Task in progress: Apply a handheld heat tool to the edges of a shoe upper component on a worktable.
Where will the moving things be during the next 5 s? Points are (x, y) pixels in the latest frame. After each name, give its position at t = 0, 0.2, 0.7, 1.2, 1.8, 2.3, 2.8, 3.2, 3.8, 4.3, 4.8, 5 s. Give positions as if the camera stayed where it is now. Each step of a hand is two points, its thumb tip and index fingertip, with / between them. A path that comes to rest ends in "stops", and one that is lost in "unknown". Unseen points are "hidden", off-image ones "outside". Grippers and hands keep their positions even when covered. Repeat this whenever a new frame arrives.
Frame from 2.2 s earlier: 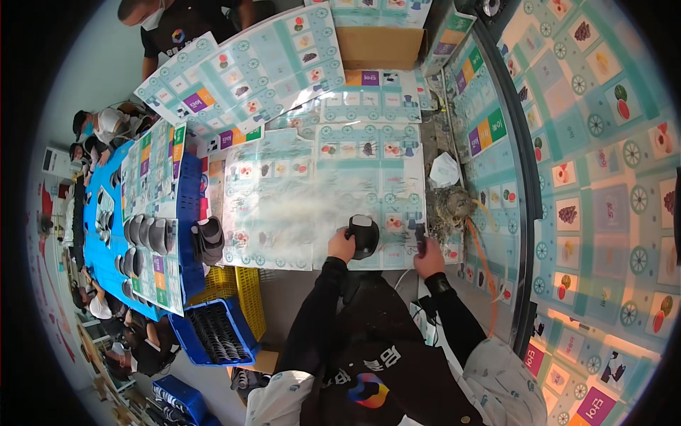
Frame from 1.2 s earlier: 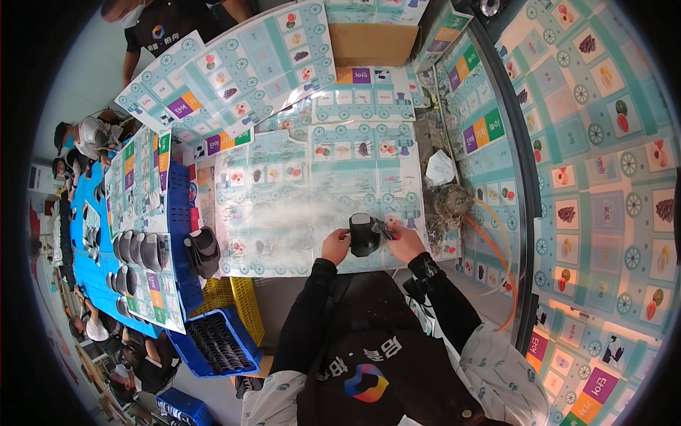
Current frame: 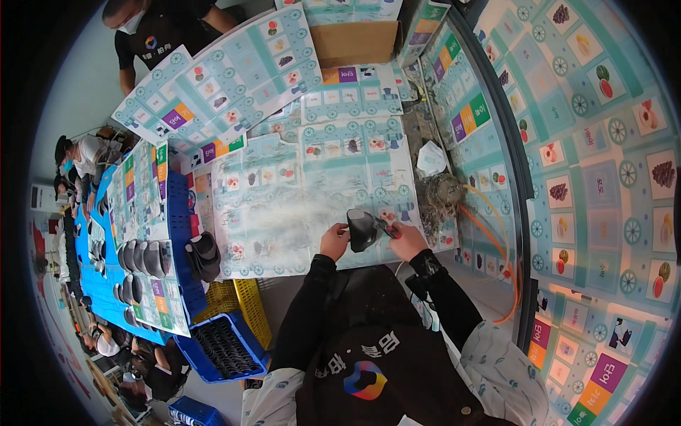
handheld spray gun with orange hose: (385, 228) (382, 236) (378, 245) (386, 237) (385, 230) (386, 241) (370, 223) (366, 222) (358, 232) (365, 241) (414, 231) (410, 231)
black curved shoe upper piece: (362, 230) (360, 230) (360, 231) (363, 230) (362, 230) (363, 229) (356, 230) (350, 232) (350, 232) (350, 232) (353, 229) (276, 259)
left hand: (346, 229)/(345, 223) (345, 230)/(345, 224) (346, 229)/(344, 224) (358, 231)/(349, 224) (348, 228)/(341, 225) (356, 229)/(347, 225) (335, 231)/(331, 227) (316, 234)/(313, 231) (314, 239)/(312, 236) (328, 230)/(324, 230) (343, 224)/(335, 227) (264, 255)/(259, 256)
right hand: (393, 234)/(391, 231) (389, 243)/(389, 233) (389, 245)/(383, 233) (396, 243)/(396, 239) (391, 239)/(391, 230) (395, 247)/(394, 240) (374, 233)/(372, 222) (369, 231)/(366, 221) (367, 235)/(359, 226) (382, 242)/(373, 233) (415, 238)/(414, 233) (411, 237)/(414, 235)

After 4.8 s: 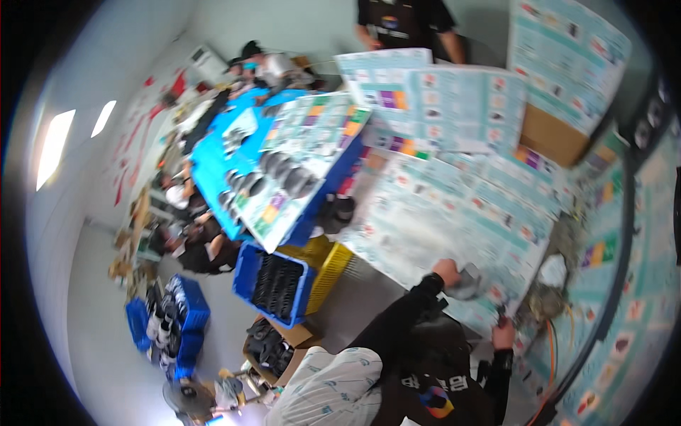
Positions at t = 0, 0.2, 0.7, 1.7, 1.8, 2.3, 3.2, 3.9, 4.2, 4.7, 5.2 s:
handheld spray gun with orange hose: (501, 317) (498, 315) (498, 307) (480, 301) (477, 306) (484, 333) (475, 302) (480, 299) (486, 293) (489, 302) (477, 306)
black curved shoe upper piece: (465, 281) (401, 255) (261, 194) stops
black curved shoe upper piece: (340, 211) (340, 211) (340, 211) (340, 211) (344, 209) (363, 196) (463, 290) stops
left hand: (458, 273)/(451, 271) (391, 247)/(385, 244) (256, 192)/(253, 191) (323, 202)/(318, 199) (348, 199)/(338, 201) (357, 190)/(356, 183) (460, 284)/(458, 274) stops
right hand: (498, 323)/(501, 319) (496, 320)/(499, 320) (494, 319)/(498, 315) (474, 311)/(481, 309) (471, 314)/(478, 312) (476, 338)/(486, 335) (478, 308)/(481, 306) (482, 302)/(485, 301) (485, 302)/(489, 298) (487, 309)/(492, 306) (479, 311)/(482, 305)

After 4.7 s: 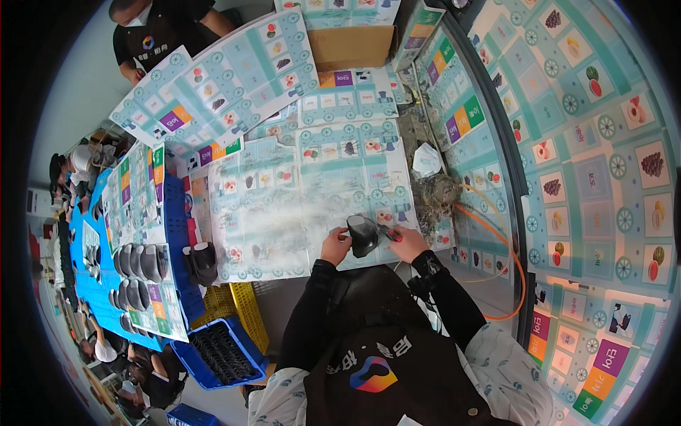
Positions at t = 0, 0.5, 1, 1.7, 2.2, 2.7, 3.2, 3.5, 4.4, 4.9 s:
handheld spray gun with orange hose: (387, 232) (380, 244) (380, 248) (382, 251) (365, 232) (363, 224) (365, 225) (364, 236) (387, 229) (407, 223)
black curved shoe upper piece: (363, 235) (361, 236) (362, 236) (362, 236) (355, 236) (353, 236) (353, 236) (353, 236) (360, 233) (240, 265)
left hand: (349, 235)/(346, 227) (347, 236)/(344, 229) (351, 234)/(347, 229) (359, 234)/(349, 228) (341, 236)/(335, 232) (316, 239)/(313, 237) (312, 239)/(311, 238) (317, 236)/(316, 234) (333, 236)/(329, 238) (242, 261)/(239, 261)
right hand: (391, 240)/(393, 233) (385, 248)/(384, 239) (387, 253)/(384, 245) (392, 255)/(391, 248) (372, 242)/(370, 236) (368, 232)/(367, 222) (369, 234)/(373, 237) (373, 239)/(376, 241) (386, 238)/(382, 228) (406, 231)/(401, 226)

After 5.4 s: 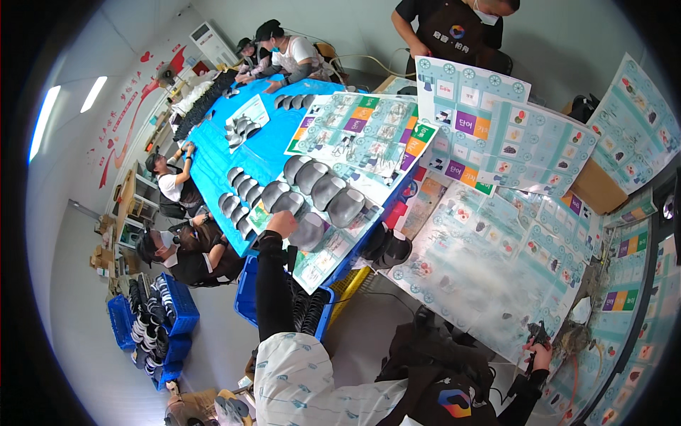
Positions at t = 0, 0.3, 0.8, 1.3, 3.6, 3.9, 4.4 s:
left hand: (295, 221)/(292, 220) (293, 210)/(292, 209) (290, 214)/(290, 205) (292, 211)/(297, 205) (281, 416)/(286, 417) (319, 369)/(324, 370) (358, 364)/(363, 370)
right hand: (534, 342)/(534, 338) (532, 342)/(532, 336) (530, 347)/(531, 341) (533, 340)/(533, 333) (523, 341)/(542, 333) (530, 334)/(540, 328) (526, 317)/(531, 310)

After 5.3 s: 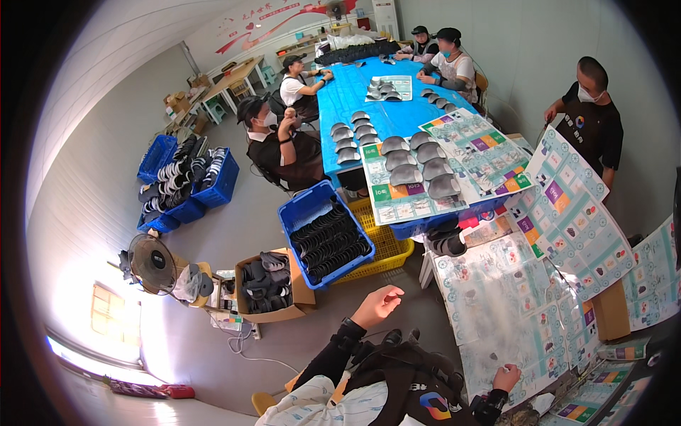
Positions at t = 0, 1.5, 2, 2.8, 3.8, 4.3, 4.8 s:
black curved shoe upper piece: (450, 244) (450, 244) (450, 244) (450, 244) hidden hidden (499, 332)
left hand: (398, 298)/(401, 292) (403, 311)/(392, 317) (397, 307)/(385, 314) (458, 244)/(454, 238) (467, 238)/(466, 235) (472, 249)/(471, 246) (494, 323)/(497, 316)
right hand: (503, 368)/(507, 365) (498, 366)/(502, 363) (492, 359)/(496, 356) (496, 365)/(499, 363) (488, 348)/(492, 350) (487, 351)/(491, 353) (497, 336)/(506, 332)

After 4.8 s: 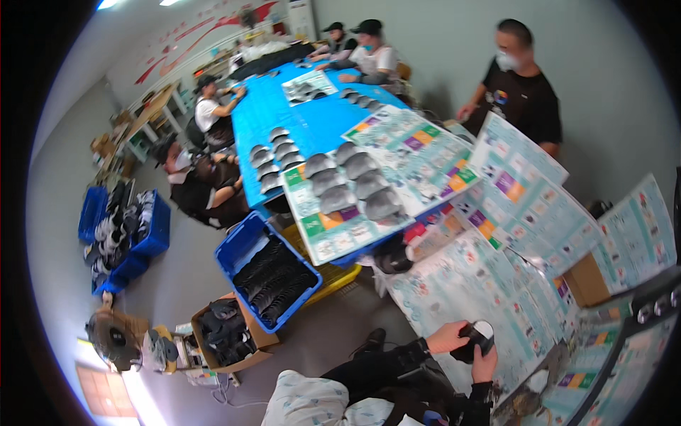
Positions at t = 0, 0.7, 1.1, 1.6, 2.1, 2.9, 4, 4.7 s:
handheld spray gun with orange hose: hidden (490, 394) (490, 394) (490, 394) (490, 394) (495, 394) (491, 386) (496, 382)
black curved shoe upper piece: (475, 341) (442, 362) (427, 365) (361, 364) (349, 362) (462, 366) (474, 367) (476, 365)
left hand: (467, 335)/(468, 325) (446, 362)/(442, 355) (424, 369)/(429, 365) (354, 364)/(356, 362) (353, 362)/(355, 361) (464, 361)/(460, 355) (469, 356)/(469, 354) (474, 352)/(468, 348)
right hand: (473, 344)/(481, 336) (506, 405)/(511, 384) (534, 397)/(486, 391) outside/(430, 421) (444, 398)/(460, 382) (487, 400)/(495, 395) (485, 390)/(487, 384) (489, 388)/(492, 383)

